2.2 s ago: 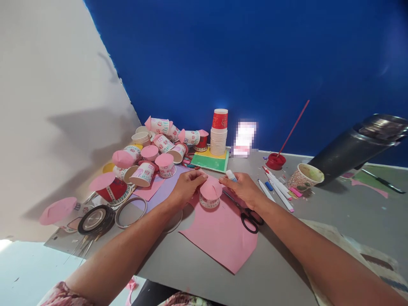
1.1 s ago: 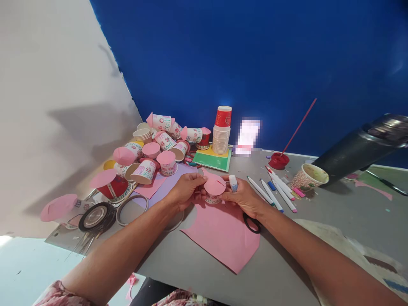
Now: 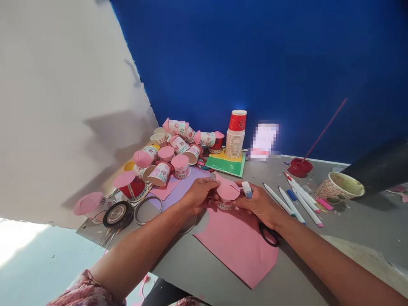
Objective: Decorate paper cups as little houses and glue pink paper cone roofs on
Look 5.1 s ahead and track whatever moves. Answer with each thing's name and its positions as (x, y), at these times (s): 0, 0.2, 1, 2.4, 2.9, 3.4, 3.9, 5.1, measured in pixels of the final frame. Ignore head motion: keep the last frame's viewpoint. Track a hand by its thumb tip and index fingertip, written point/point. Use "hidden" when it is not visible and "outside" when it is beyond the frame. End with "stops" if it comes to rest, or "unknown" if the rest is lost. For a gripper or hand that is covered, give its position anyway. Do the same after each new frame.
small white glue bottle: (247, 189) (249, 188) (252, 189) (250, 189) (249, 190) (247, 189) (265, 179) (253, 187)
left hand: (223, 183)/(219, 188) (223, 179)/(215, 186) (226, 188)/(231, 180) (226, 189)/(228, 178) (228, 192)/(230, 177) (228, 193)/(229, 182) (230, 194)/(231, 177) (222, 179)/(214, 183)
right hand: (229, 202)/(228, 188) (235, 199)/(232, 184) (234, 191)/(231, 182) (233, 191)/(231, 181) (233, 192)/(228, 177) (231, 193)/(227, 179) (245, 180)/(242, 178) (236, 187)/(233, 181)

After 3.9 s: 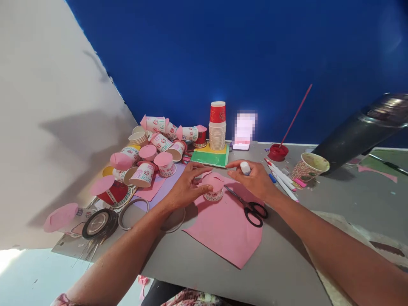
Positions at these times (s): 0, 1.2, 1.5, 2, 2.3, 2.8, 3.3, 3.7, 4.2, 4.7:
decorated paper cup with pink cone roof: (213, 189) (212, 187) (212, 187) (211, 186) (207, 178) (205, 175) (219, 157) (212, 166) (200, 175) (160, 125)
small white glue bottle: (245, 168) (235, 177) (235, 177) (245, 165) (246, 167) (235, 185) (249, 162) (233, 184) (230, 191) (230, 194)
left hand: (214, 187)/(214, 170) (205, 174)/(199, 178) (209, 176)/(201, 180) (215, 194)/(206, 163) (202, 180)/(205, 160) (198, 173)/(205, 162) (197, 167)/(204, 166) (205, 173)/(210, 171) (207, 183)/(201, 167) (170, 130)/(163, 126)
right hand: (226, 172)/(225, 169) (220, 180)/(217, 174) (219, 181)/(215, 176) (229, 167)/(228, 166) (229, 169)/(228, 171) (221, 181)/(225, 185) (231, 163)/(243, 173) (230, 174)/(232, 181) (232, 183)/(226, 187) (232, 190)/(227, 190)

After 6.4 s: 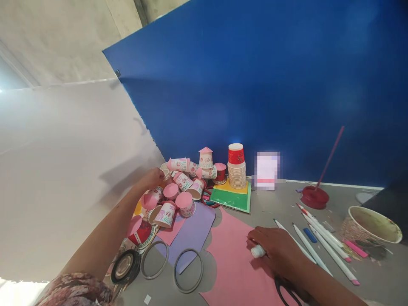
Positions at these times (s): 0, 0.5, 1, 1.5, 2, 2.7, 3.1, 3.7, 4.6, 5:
small white glue bottle: (258, 251) (258, 251) (272, 231) (271, 225) (279, 198) (294, 199) (296, 204) stops
plain white paper cup: (164, 172) (161, 172) (229, 209) (249, 224) (237, 220) (239, 222) (235, 220) (237, 223) (243, 232) (250, 243)
white marker with blue end: (312, 250) (312, 250) (312, 250) (312, 250) (312, 250) (312, 250) (312, 250) (320, 245) (304, 256) (304, 279)
left hand: (168, 180)/(164, 180) (160, 171)/(152, 175) (219, 207)/(215, 211) (255, 241)/(241, 206) (245, 230)/(234, 207) (247, 232)/(237, 211) (237, 217)/(237, 214) (233, 215)/(241, 215) (239, 223)/(248, 225) (247, 234)/(252, 232)
right hand: (258, 255)/(253, 248) (259, 255)/(253, 247) (251, 232)/(249, 215) (253, 230)/(248, 211) (273, 201)/(274, 201) (291, 196)/(302, 185) (312, 235)/(324, 247) (320, 244)/(310, 231) (295, 250)/(292, 249) (286, 273)/(284, 272)

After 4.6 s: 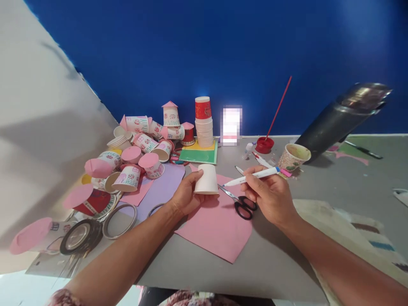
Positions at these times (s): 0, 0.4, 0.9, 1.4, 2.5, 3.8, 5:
plain white paper cup: (207, 180) (213, 186) (214, 188) stops
white marker with blue end: (252, 177) (251, 192) (248, 194) (247, 195) (249, 193) (249, 198) (251, 202)
left hand: (203, 172)/(211, 174) (210, 178)/(215, 177) stops
right hand: (246, 173)/(244, 176) (239, 192)/(238, 193) (237, 195)/(235, 194) (237, 196)/(235, 195) (240, 193)/(236, 193) (238, 198)/(235, 195) (239, 200)/(235, 199)

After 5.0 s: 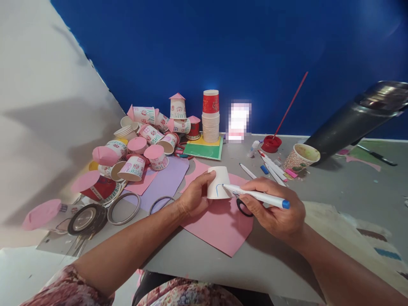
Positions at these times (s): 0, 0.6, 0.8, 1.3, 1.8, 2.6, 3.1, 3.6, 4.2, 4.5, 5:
white marker with blue end: (256, 196) (257, 194) (258, 196) (259, 194) (258, 194) (263, 195) (263, 198) (263, 194) (264, 198) (264, 197) (264, 194)
right hand: (243, 194)/(239, 192) (243, 193)/(240, 191) (243, 194)/(240, 193) (245, 192)/(241, 190) (245, 191)/(243, 191) (248, 193)/(247, 194) (249, 195)/(247, 198) (251, 192)/(248, 194) (251, 194)/(248, 197) (251, 194)/(248, 197) (250, 191)/(248, 193)

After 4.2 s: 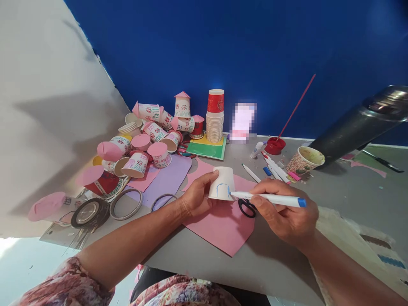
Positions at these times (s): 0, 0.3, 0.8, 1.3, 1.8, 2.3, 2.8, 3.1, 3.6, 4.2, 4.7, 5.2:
left hand: (218, 172)/(228, 174) (219, 172)/(226, 175) (220, 173)/(227, 175) (221, 174)/(226, 175) (225, 175)/(228, 178) (226, 176)/(228, 178) (225, 175)/(226, 178) (225, 176)/(227, 179) (224, 175)/(225, 178) (223, 174)/(228, 176) (224, 176)/(226, 178) (227, 179)/(229, 179)

